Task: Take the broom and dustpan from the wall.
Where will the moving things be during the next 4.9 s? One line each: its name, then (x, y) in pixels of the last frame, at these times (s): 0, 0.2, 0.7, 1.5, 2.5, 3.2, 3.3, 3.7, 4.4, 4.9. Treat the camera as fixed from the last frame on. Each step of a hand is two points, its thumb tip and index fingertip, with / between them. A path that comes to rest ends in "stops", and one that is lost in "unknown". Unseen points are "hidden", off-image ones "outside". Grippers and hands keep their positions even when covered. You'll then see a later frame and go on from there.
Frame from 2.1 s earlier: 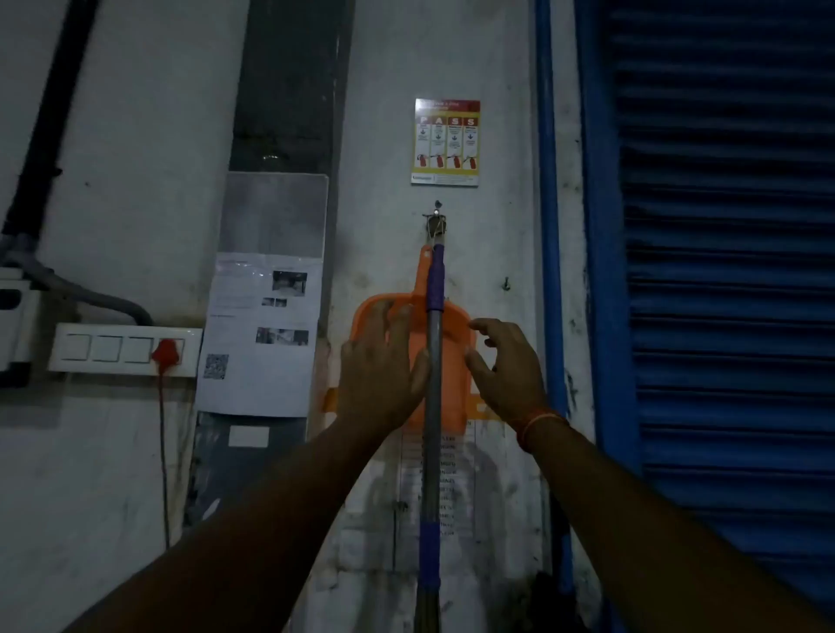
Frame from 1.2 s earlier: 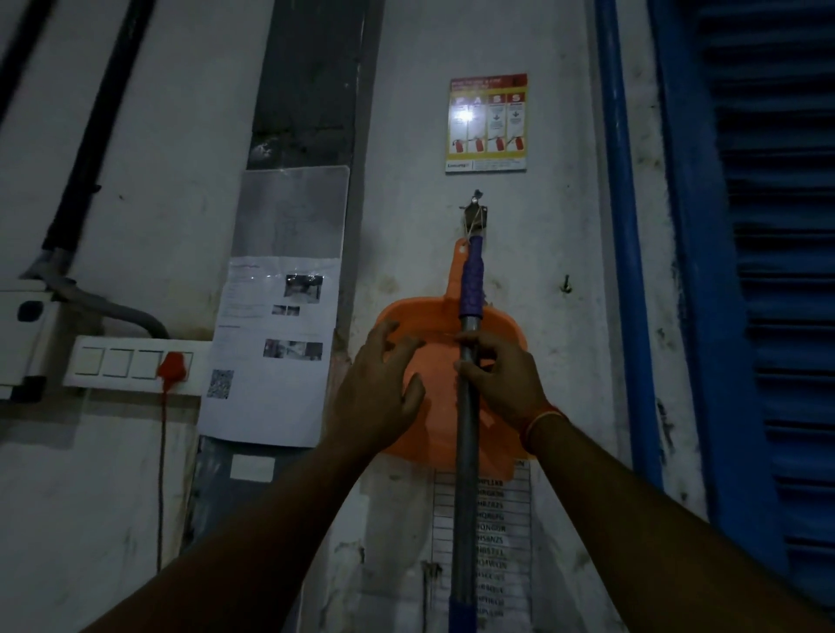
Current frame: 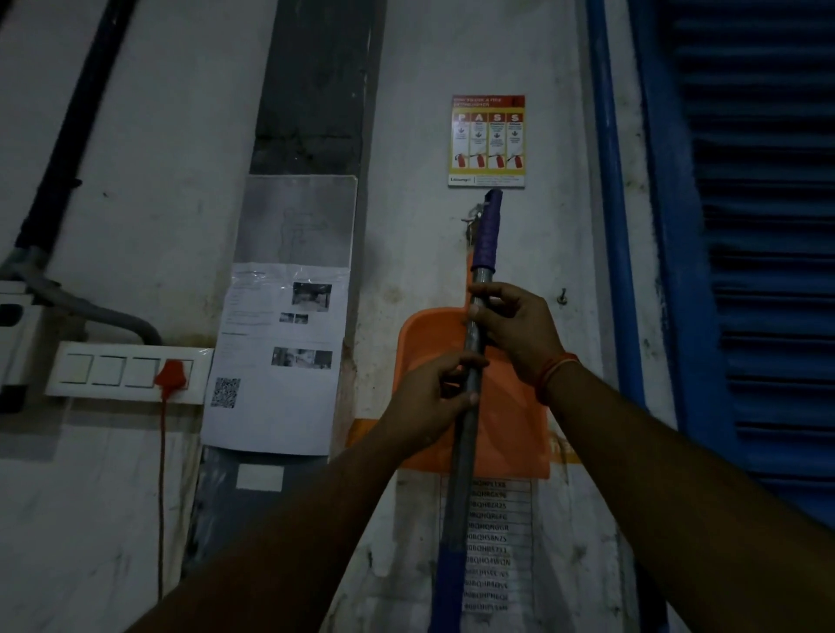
grass broom with purple and silver handle: (463, 463) (461, 455) (472, 447) (510, 499) (753, 554) outside outside outside outside outside
left hand: (472, 392)/(483, 357) (471, 370)/(479, 333) (480, 313)/(492, 276) (509, 323)/(514, 283) outside/(708, 586) outside/(587, 607) (544, 632)/(514, 593) (604, 616)/(556, 516) (742, 571)/(752, 529) (704, 551)/(714, 540)
right hand: (474, 312)/(471, 291) (488, 297)/(487, 276) (505, 378)/(508, 363) (502, 433)/(494, 408) (798, 503)/(779, 460) outside outside outside outside outside

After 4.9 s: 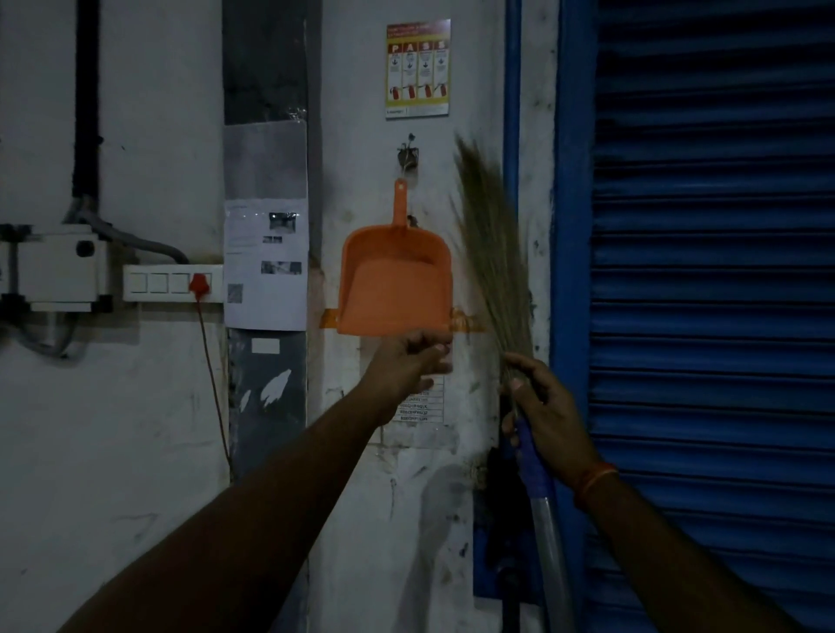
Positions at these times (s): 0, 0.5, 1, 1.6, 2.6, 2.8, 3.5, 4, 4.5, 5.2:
grass broom with purple and silver handle: (527, 437) (507, 364) (466, 300) (482, 269) (479, 265) (479, 264) (472, 290) (484, 291) (439, 313) (422, 330)
orange plastic dustpan: (397, 277) (397, 277) (397, 277) (401, 286) (396, 269) (403, 258) (410, 251) (406, 247) (369, 255) (353, 263)
left hand: (441, 344)/(451, 341) (431, 285)/(433, 274) (400, 224)/(403, 215) (407, 182)/(401, 164) (400, 183)/(407, 159) (397, 172)/(401, 145) (393, 168)/(400, 142) (374, 167)/(379, 139) (300, 203)/(283, 172) (266, 242)/(237, 219)
right hand: (515, 378)/(504, 357) (499, 316)/(492, 298) (461, 250)/(457, 236) (475, 215)/(471, 202) (471, 218)/(466, 205) (470, 219)/(466, 207) (460, 241)/(462, 226) (466, 243)/(471, 224) (424, 266)/(428, 248) (392, 288)/(399, 270)

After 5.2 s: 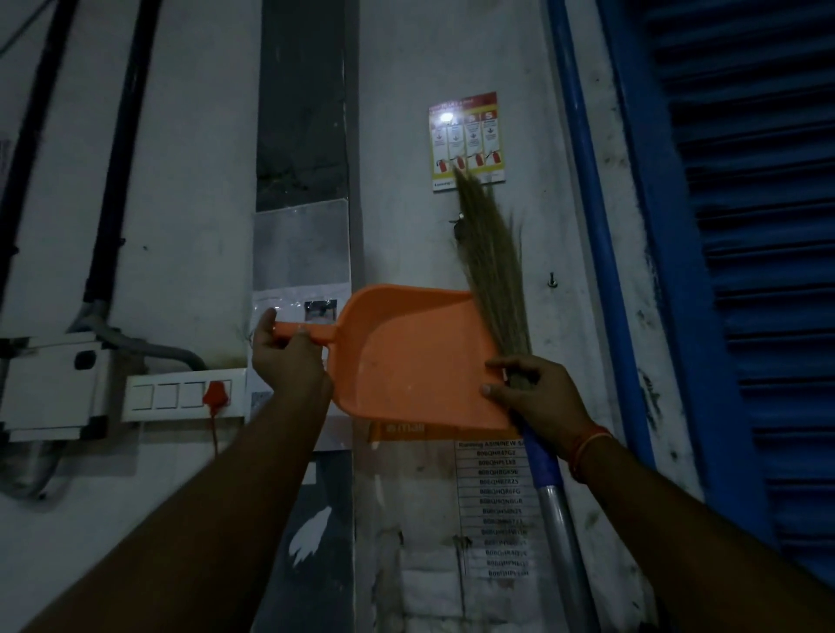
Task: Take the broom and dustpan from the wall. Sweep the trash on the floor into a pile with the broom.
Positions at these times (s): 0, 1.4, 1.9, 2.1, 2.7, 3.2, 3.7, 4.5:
grass broom with purple and silver handle: (539, 450) (740, 510) (765, 564) (778, 622) hidden hidden hidden hidden
orange plastic dustpan: (415, 355) (545, 464) (511, 526) (423, 514) hidden hidden hidden hidden
left hand: (307, 337)/(270, 310) (414, 504)/(422, 448) (411, 587)/(422, 567) outside/(364, 607) unknown
right hand: (484, 388)/(489, 362) (628, 462)/(613, 434) (632, 509)/(612, 467) (638, 517)/(628, 483) unknown

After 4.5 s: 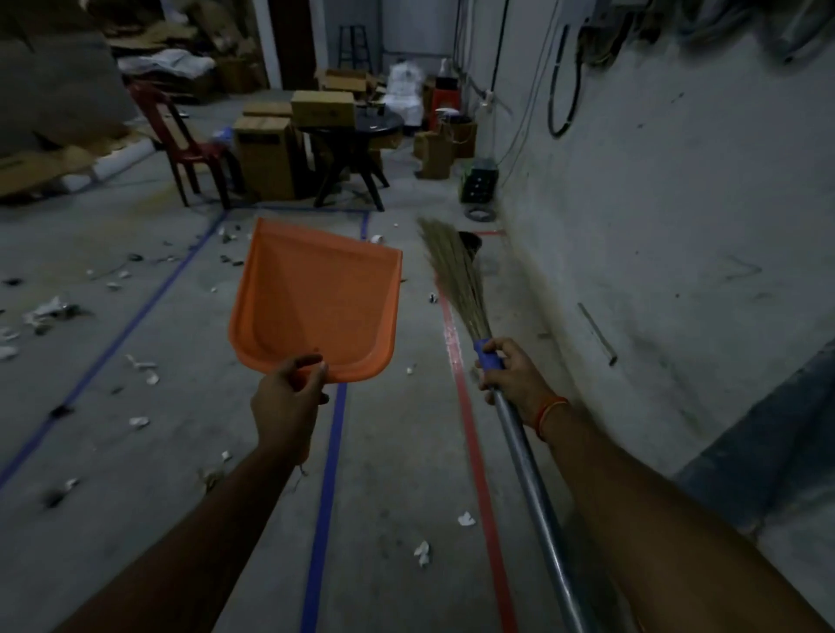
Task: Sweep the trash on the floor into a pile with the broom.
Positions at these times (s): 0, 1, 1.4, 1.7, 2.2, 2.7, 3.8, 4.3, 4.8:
grass broom with purple and silver handle: (492, 365) (474, 402) (459, 417) (451, 455) (479, 468) (482, 531) outside outside outside
orange plastic dustpan: (318, 303) (314, 353) (307, 378) (306, 395) (312, 436) (283, 466) (189, 579) (195, 586) (191, 578)
left hand: (322, 359)/(316, 354) (319, 404)/(320, 407) (313, 434)/(315, 438) (315, 453)/(313, 453) (319, 498)/(316, 497) (279, 531)/(280, 529) outside outside outside
right hand: (486, 382)/(483, 357) (473, 439)/(467, 427) (466, 466)/(460, 440) (469, 527)/(452, 501) (485, 529)/(474, 514) (480, 604)/(472, 582) outside outside outside

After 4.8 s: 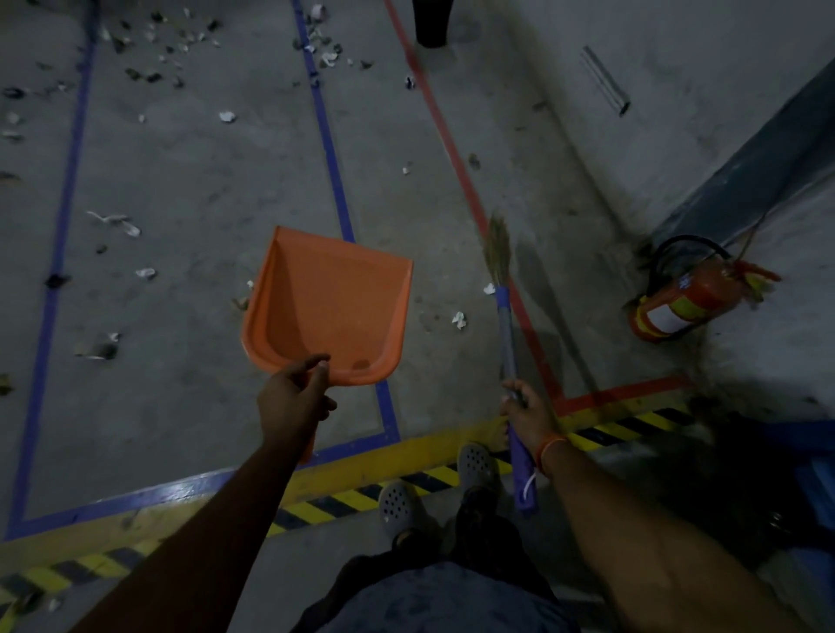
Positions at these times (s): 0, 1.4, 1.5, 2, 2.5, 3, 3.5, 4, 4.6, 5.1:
grass broom with purple and silver handle: (506, 326) (484, 355) (463, 360) (400, 334) (343, 325) (409, 185) (463, 122) (470, 99) (439, 95) (460, 97)
orange plastic dustpan: (329, 308) (291, 341) (285, 338) (211, 302) (199, 271) (265, 142) (322, 54) (332, 19) (354, 22) (344, 10)
crumpled white paper scrap: (489, 288) (489, 288) (489, 288) (489, 288) (300, 287) hidden hidden hidden hidden hidden
left hand: (322, 362)/(324, 354) (292, 399)/(281, 380) (288, 397)/(278, 380) (236, 361)/(224, 345) (222, 323)/(211, 310) (285, 188)/(274, 179) (330, 91)/(321, 90) (339, 53)/(332, 50) (365, 53)/(356, 52) (359, 44)/(347, 44)
right hand: (507, 400)/(502, 390) (496, 410)/(485, 403) (480, 413)/(469, 408) (439, 397)/(428, 393) (370, 368)/(365, 366) (438, 239)/(426, 231) (479, 164)/(471, 158) (483, 128)/(479, 122) (467, 133)/(459, 128) (481, 131)/(473, 127)

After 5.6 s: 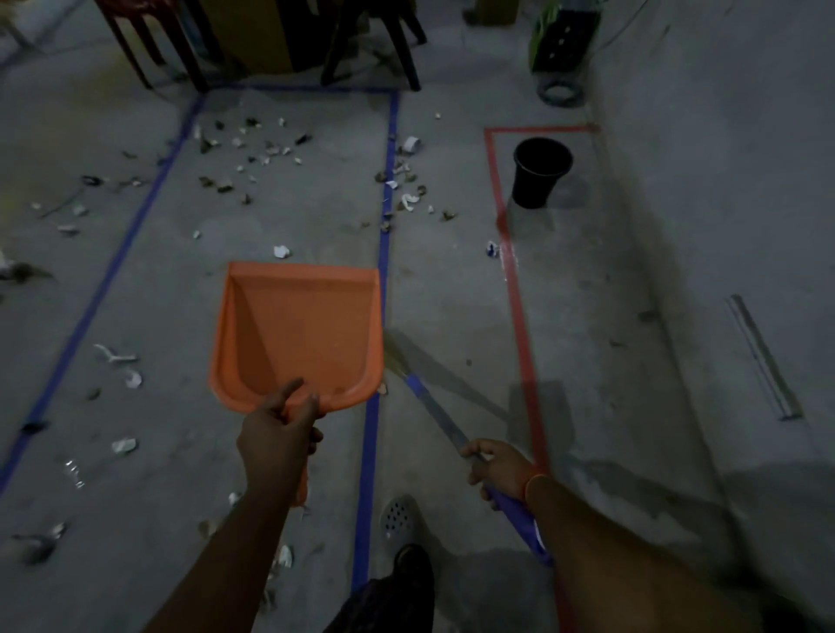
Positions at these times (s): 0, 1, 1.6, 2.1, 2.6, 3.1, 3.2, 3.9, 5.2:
grass broom with purple and silver handle: (433, 406) (439, 375) (521, 245) (457, 184) (346, 183) (371, 147) (389, 138) (404, 157) (368, 114)
orange plastic dustpan: (300, 337) (315, 319) (365, 189) (334, 135) (262, 125) (267, 111) (275, 107) (282, 106) (283, 29)
left hand: (311, 393)/(298, 376) (335, 373)/(318, 359) (371, 231)/(359, 221) (353, 163)/(341, 160) (287, 149)/(274, 150) (289, 136)/(277, 135) (295, 131)/(283, 130) (294, 129)/(286, 129) (298, 49)/(288, 49)
right hand: (480, 467)/(466, 460) (496, 444)/(482, 433) (528, 292)/(522, 286) (471, 218)/(465, 214) (379, 207)/(373, 205) (408, 178)/(399, 176) (420, 171)/(412, 170) (423, 183)/(418, 182) (398, 134)/(392, 132)

